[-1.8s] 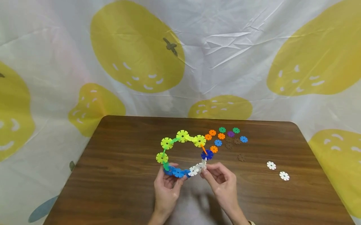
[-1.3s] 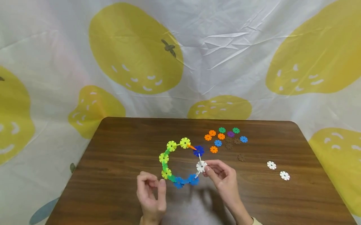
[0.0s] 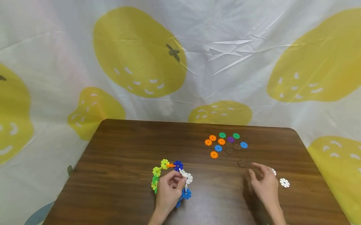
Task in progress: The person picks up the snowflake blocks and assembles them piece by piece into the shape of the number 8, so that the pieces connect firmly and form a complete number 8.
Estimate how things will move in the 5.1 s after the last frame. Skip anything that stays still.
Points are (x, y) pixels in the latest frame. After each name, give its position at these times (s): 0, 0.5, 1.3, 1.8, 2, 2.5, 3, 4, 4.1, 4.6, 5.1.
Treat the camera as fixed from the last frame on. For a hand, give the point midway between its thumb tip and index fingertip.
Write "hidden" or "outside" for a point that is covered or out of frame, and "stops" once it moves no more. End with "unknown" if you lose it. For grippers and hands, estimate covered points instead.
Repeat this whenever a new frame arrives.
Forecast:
multicolored snowflake block ring: (172, 180) (171, 180) (173, 181) (176, 182) (176, 183) (184, 186) (186, 189) (180, 185) stops
white snowflake block: (273, 172) (273, 172) (262, 173) (248, 172) (238, 171) (207, 178) (203, 182) (201, 177) (201, 177) stops
white snowflake block: (285, 182) (285, 182) (285, 182) (285, 182) (285, 182) (285, 182) (285, 182) (285, 182) (285, 182) (285, 182) (252, 176)
left hand: (188, 175) (187, 175) (189, 176) (191, 177) (193, 178) (199, 183) (199, 187) (197, 183) (196, 182) stops
right hand: (248, 164) (270, 170) (260, 170) (246, 167) (237, 166) (210, 172) (206, 176) (225, 164) (233, 162) (253, 169) (250, 172)

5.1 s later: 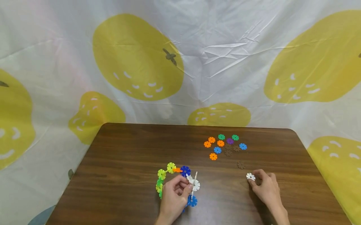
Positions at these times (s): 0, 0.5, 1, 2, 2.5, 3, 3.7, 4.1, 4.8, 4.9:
white snowflake block: (196, 176) (192, 171) (191, 169) (188, 170) (189, 170) (191, 170) (195, 174) (196, 175) stops
white snowflake block: (250, 177) (234, 180) (209, 183) (197, 186) (196, 185) (196, 185) (198, 190) stops
brown snowflake block: (241, 164) (241, 164) (241, 164) (241, 164) (241, 164) (241, 164) (241, 164) (242, 166) (228, 168) (221, 168)
left hand: (194, 181) (192, 177) (191, 176) (189, 176) (189, 176) (191, 177) (194, 181) stops
right hand: (249, 173) (235, 176) (211, 181) (202, 187) (201, 184) (201, 185) (234, 160) (239, 162) (226, 166) (222, 164)

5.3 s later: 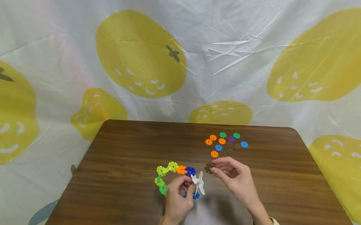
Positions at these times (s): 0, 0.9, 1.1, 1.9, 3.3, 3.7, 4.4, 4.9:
multicolored snowflake block ring: (179, 182) (179, 184) (180, 184) (176, 184) (183, 189) (184, 191) (191, 194) (188, 201)
white snowflake block: (201, 176) (201, 179) (201, 178) (196, 176) (199, 179) (198, 180) (200, 181) (194, 189)
white snowflake block: (202, 190) (202, 194) (203, 193) (199, 191) (203, 198) (203, 199) (208, 199) (202, 206)
brown snowflake block: (209, 168) (201, 173) (201, 170) (196, 167) (200, 170) (199, 172) (201, 172) (196, 179)
orange snowflake block: (214, 154) (214, 154) (214, 154) (214, 154) (203, 162) (202, 164) (203, 164) (196, 172)
right hand: (213, 164) (207, 170) (207, 168) (215, 151) (208, 156) (206, 159) (206, 157) (200, 166)

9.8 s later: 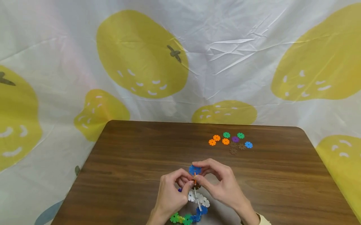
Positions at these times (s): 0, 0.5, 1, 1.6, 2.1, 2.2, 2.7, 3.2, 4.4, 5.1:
multicolored snowflake block ring: (190, 207) (191, 214) (192, 206) (190, 206) (194, 209) (196, 207) (200, 205) (198, 208) (196, 211) (196, 211)
white snowflake block: (196, 193) (195, 196) (194, 188) (194, 189) (195, 188) (194, 186) (195, 185) (194, 189) stops
white snowflake block: (205, 202) (207, 208) (209, 195) (205, 194) (211, 194) (210, 192) (212, 187) (211, 193) stops
brown snowflake block: (197, 185) (195, 189) (193, 180) (192, 182) (194, 181) (192, 179) (191, 178) (191, 183) (190, 180) (190, 180)
orange snowflake block: (195, 179) (207, 158) (198, 171) (195, 174) (194, 173) (192, 172) (189, 171) (190, 175) (190, 173) (189, 172)
blue snowflake block: (195, 170) (208, 151) (201, 163) (199, 167) (195, 164) (192, 164) (188, 163) (190, 165) (192, 163) (190, 162)
orange snowflake block: (212, 142) (212, 142) (212, 142) (212, 142) (212, 142) (212, 142) (212, 142) (211, 150) (201, 156) (200, 156)
left hand: (193, 179) (194, 183) (191, 176) (191, 175) (193, 173) (191, 173) (190, 173) (190, 174) (189, 165) (188, 165)
right hand: (195, 169) (206, 155) (201, 163) (199, 168) (199, 157) (203, 150) (211, 140) (211, 148) (206, 152) (204, 153)

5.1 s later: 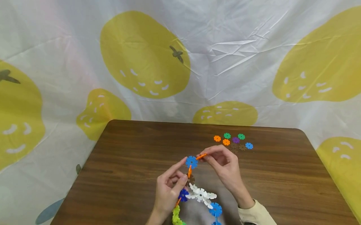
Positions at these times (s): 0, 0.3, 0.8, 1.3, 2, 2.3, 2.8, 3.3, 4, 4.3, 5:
multicolored snowflake block ring: (197, 210) (197, 209) (197, 212) (210, 212) (206, 203) (204, 201) (203, 201) (203, 202) (200, 205) (197, 209) (190, 208)
white snowflake block: (193, 187) (193, 187) (194, 191) (202, 196) (195, 190) (193, 188) (192, 189) (194, 190) (194, 193) (191, 198) (188, 196)
white snowflake block: (212, 196) (211, 195) (212, 201) (220, 199) (211, 187) (208, 184) (207, 185) (208, 186) (208, 189) (206, 196) (202, 196)
brown snowflake block: (191, 179) (190, 179) (191, 183) (195, 191) (188, 187) (186, 185) (185, 187) (186, 187) (187, 191) (184, 193) (181, 191)
orange snowflake block: (190, 171) (190, 171) (191, 175) (194, 183) (185, 179) (182, 179) (181, 181) (183, 181) (185, 184) (182, 187) (179, 185)
blue snowflake block: (191, 162) (192, 162) (192, 165) (194, 174) (182, 172) (179, 172) (178, 174) (179, 174) (182, 177) (181, 179) (178, 177)
orange snowflake block: (201, 156) (200, 157) (199, 160) (196, 166) (183, 163) (179, 163) (177, 165) (180, 165) (183, 169) (182, 172) (179, 170)
orange snowflake block: (226, 142) (226, 142) (226, 142) (226, 142) (226, 142) (226, 142) (224, 143) (214, 146) (183, 159) (180, 162) (179, 161)
left hand: (189, 164) (189, 165) (190, 166) (195, 165) (183, 164) (180, 165) (178, 167) (180, 167) (183, 169) (182, 170) (178, 168)
right hand: (206, 153) (205, 154) (204, 156) (200, 160) (231, 145) (231, 144) (226, 142) (217, 144) (191, 155) (189, 160) (228, 145)

